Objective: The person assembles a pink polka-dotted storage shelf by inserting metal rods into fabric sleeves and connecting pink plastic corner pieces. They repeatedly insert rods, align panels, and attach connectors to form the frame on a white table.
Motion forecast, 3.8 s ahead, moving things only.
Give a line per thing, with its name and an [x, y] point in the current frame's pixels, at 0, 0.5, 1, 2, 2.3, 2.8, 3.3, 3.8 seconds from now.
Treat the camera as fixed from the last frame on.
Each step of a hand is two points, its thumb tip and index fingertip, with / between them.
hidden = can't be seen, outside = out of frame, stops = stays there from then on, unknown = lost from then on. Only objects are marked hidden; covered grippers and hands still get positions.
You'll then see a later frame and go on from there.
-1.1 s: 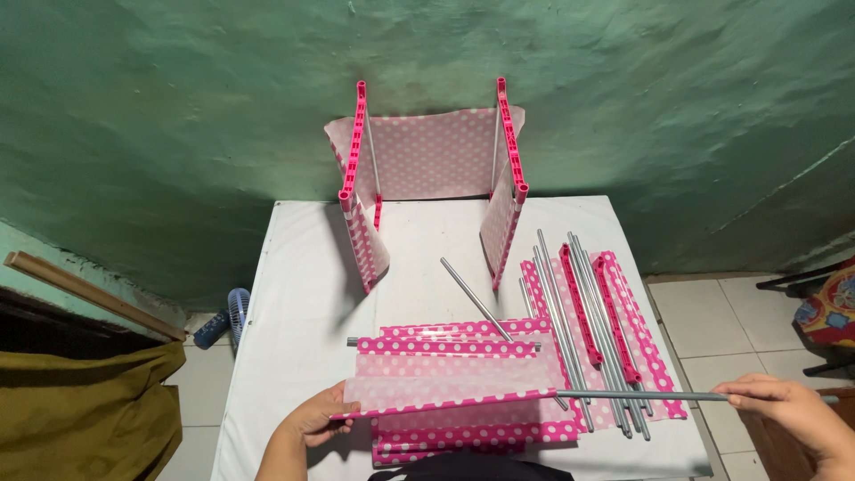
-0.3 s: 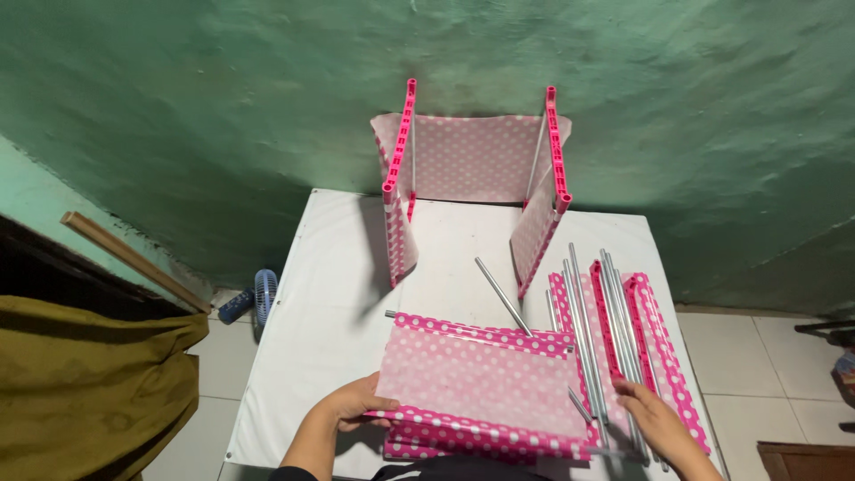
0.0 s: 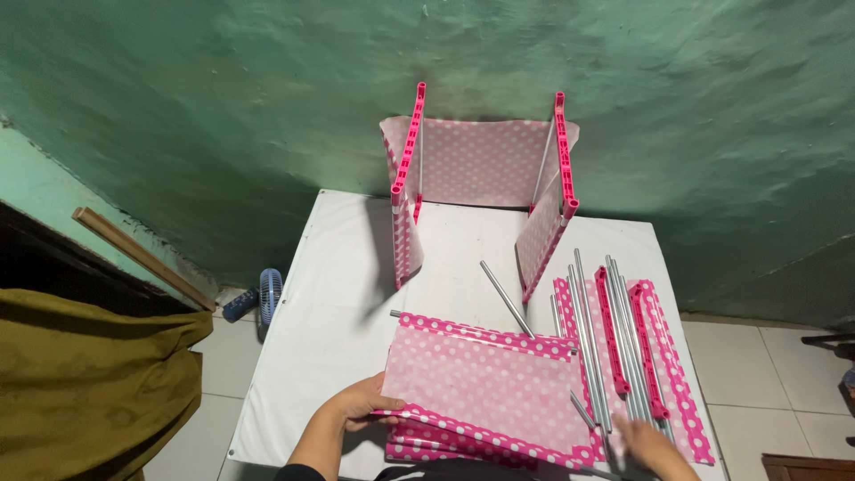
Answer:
pink polka-dot fabric shelf panel: [486, 389] [486, 374] [478, 375] [471, 363] [471, 363] [471, 363] [469, 355] [461, 290]
long metal rod: [497, 441] [490, 422] hidden hidden hidden hidden hidden hidden
pink-framed polka-dot side panel: [407, 200] [407, 200] [407, 200] [393, 199] [390, 199] [390, 196] [381, 200] [379, 196]
pink-framed polka-dot side panel: [548, 214] [548, 214] [548, 214] [583, 210] stops
left hand: [404, 405]/[409, 378] [408, 405]/[412, 376] [407, 395]/[397, 385] [390, 257]/[384, 255] [381, 256]/[375, 252] [383, 255]/[376, 250] [378, 257]/[371, 257] [371, 255]/[365, 256]
right hand: [609, 414]/[619, 429] [578, 415]/[578, 412] [531, 294]/[560, 278] [564, 273]/[572, 290] [563, 269]/[573, 281] [580, 277]/[607, 279] [494, 315]/[491, 305] [495, 261]/[492, 253]

